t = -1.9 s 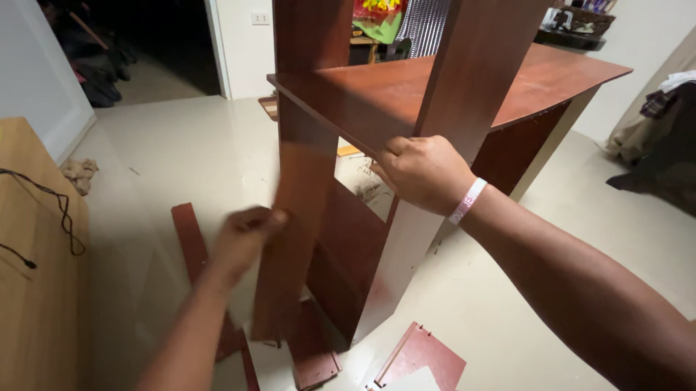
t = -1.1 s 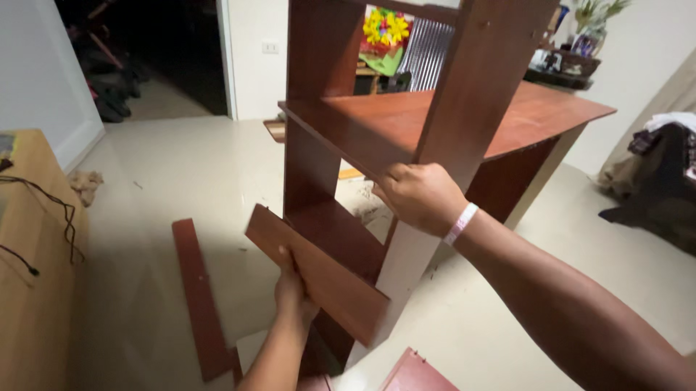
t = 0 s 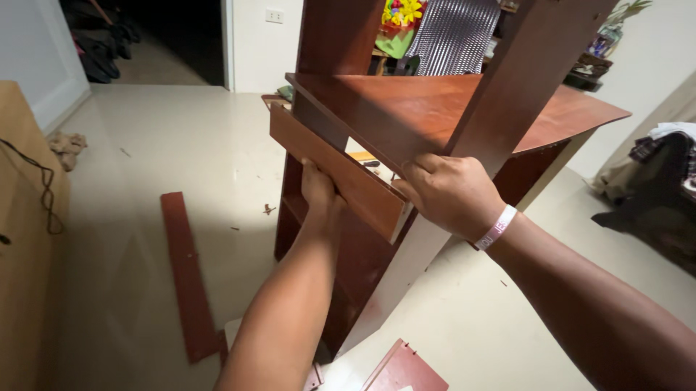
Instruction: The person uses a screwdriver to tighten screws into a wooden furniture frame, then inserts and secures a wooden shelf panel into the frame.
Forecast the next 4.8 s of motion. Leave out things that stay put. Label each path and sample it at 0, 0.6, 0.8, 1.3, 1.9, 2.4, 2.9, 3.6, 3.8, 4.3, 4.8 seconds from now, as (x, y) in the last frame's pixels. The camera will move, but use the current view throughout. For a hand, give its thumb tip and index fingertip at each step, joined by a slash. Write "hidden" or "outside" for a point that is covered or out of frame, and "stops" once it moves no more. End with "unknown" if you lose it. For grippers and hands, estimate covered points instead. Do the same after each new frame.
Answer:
narrow brown wooden panel: (338, 172) (342, 160) (343, 159) (349, 154) (341, 149) (341, 150) (341, 148) (348, 144) (346, 142) (351, 148) (353, 147)
left hand: (304, 160)/(322, 150) (312, 146)/(332, 141) (314, 146)/(331, 143) (319, 137)/(334, 145) (320, 138)/(337, 142) (321, 139)/(342, 142) (323, 137)/(341, 140) (332, 133)/(345, 144) stops
right hand: (395, 186)/(408, 180) (395, 192)/(404, 177) (397, 196)/(406, 178) (476, 231)/(472, 224) (471, 240)/(467, 235) (474, 214)/(463, 216) (475, 207)/(467, 211) (473, 208)/(465, 213) (485, 201)/(485, 192) (458, 206)/(467, 208) (445, 200)/(453, 197)

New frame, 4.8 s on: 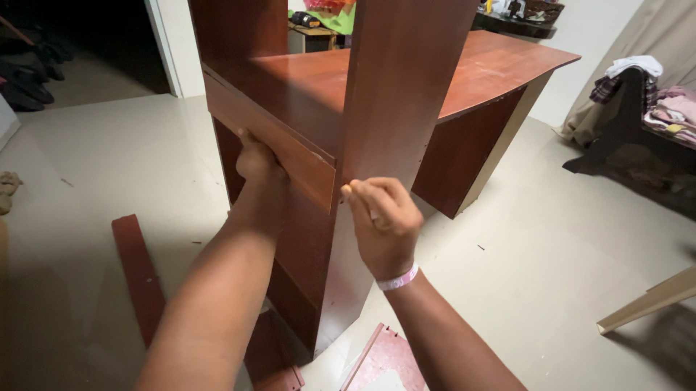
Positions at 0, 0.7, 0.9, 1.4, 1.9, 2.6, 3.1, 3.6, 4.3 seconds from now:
right hand: (347, 187)/(354, 183) (345, 192)/(348, 188) (349, 187)/(351, 185) (341, 189)/(352, 194) (338, 182)/(350, 188) (333, 195)/(351, 195) (343, 181)/(352, 192) (344, 176)/(352, 204) (345, 176)/(347, 198)

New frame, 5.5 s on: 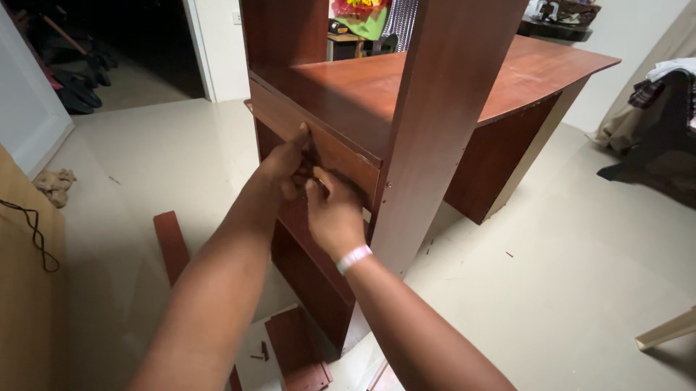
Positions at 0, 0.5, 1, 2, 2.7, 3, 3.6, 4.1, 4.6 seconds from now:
left hand: (305, 121)/(315, 151) (304, 121)/(330, 136) (303, 124)/(319, 148) (306, 118)/(321, 136) stops
right hand: (308, 180)/(314, 166) (299, 174)/(297, 174) (394, 223)/(396, 220) (387, 205)/(391, 204) (384, 205)/(391, 207) (385, 204)/(391, 219) (390, 198)/(392, 209) (390, 197)/(389, 214) (386, 207)/(389, 213)

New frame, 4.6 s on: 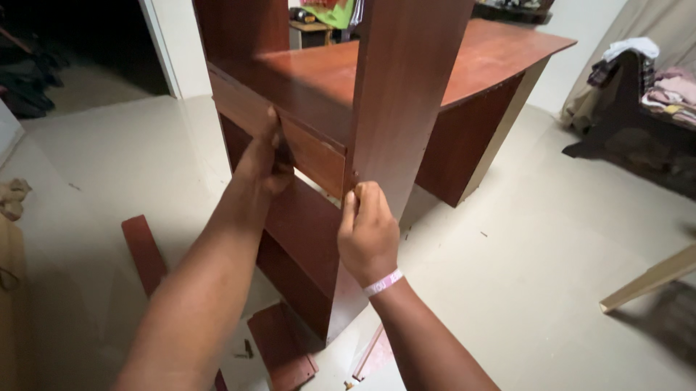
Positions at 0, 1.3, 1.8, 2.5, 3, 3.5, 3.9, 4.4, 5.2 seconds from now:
narrow brown wooden panel: (278, 133) (280, 135) (283, 138) (286, 142) (281, 140) (274, 128) (252, 109) (241, 110) (236, 125)
orange and black screwdriver: hidden hidden outside outside (356, 317) (353, 81) (243, 18) (237, 125) (194, 82)
right hand: (352, 193)/(355, 199) (358, 164)/(362, 172) (431, 304)/(440, 310) outside (374, 334)/(379, 332) (341, 188)/(308, 178) (266, 149)/(251, 151) (260, 196)/(260, 177) (262, 126)/(258, 124)

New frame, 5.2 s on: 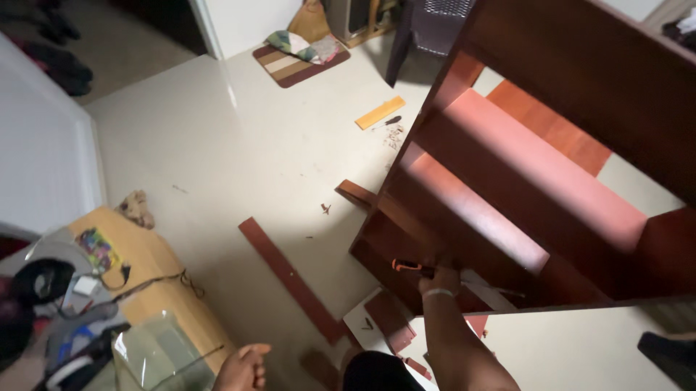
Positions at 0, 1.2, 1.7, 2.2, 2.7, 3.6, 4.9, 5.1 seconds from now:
narrow brown wooden panel: (419, 248) (431, 240) (420, 239) (407, 224) (401, 213) (390, 194) (392, 199) (393, 200)
orange and black screwdriver: (435, 273) (368, 195) (359, 190) (368, 182) (366, 183) (352, 185) (356, 189) (356, 190)
left hand: (260, 341)/(271, 344) (300, 118)/(302, 129) (313, 118)/(307, 123) (341, 124)/(341, 128) (376, 153)/(379, 156) (370, 169)/(375, 168) (367, 175)/(367, 172) (365, 175)/(370, 174)
right hand: (442, 254)/(440, 255) (403, 213)/(395, 208) (393, 203)/(384, 204) (381, 202)/(378, 204) (382, 202)/(385, 204) (370, 185)/(384, 199) (371, 193)/(385, 201) (372, 193)/(385, 201)

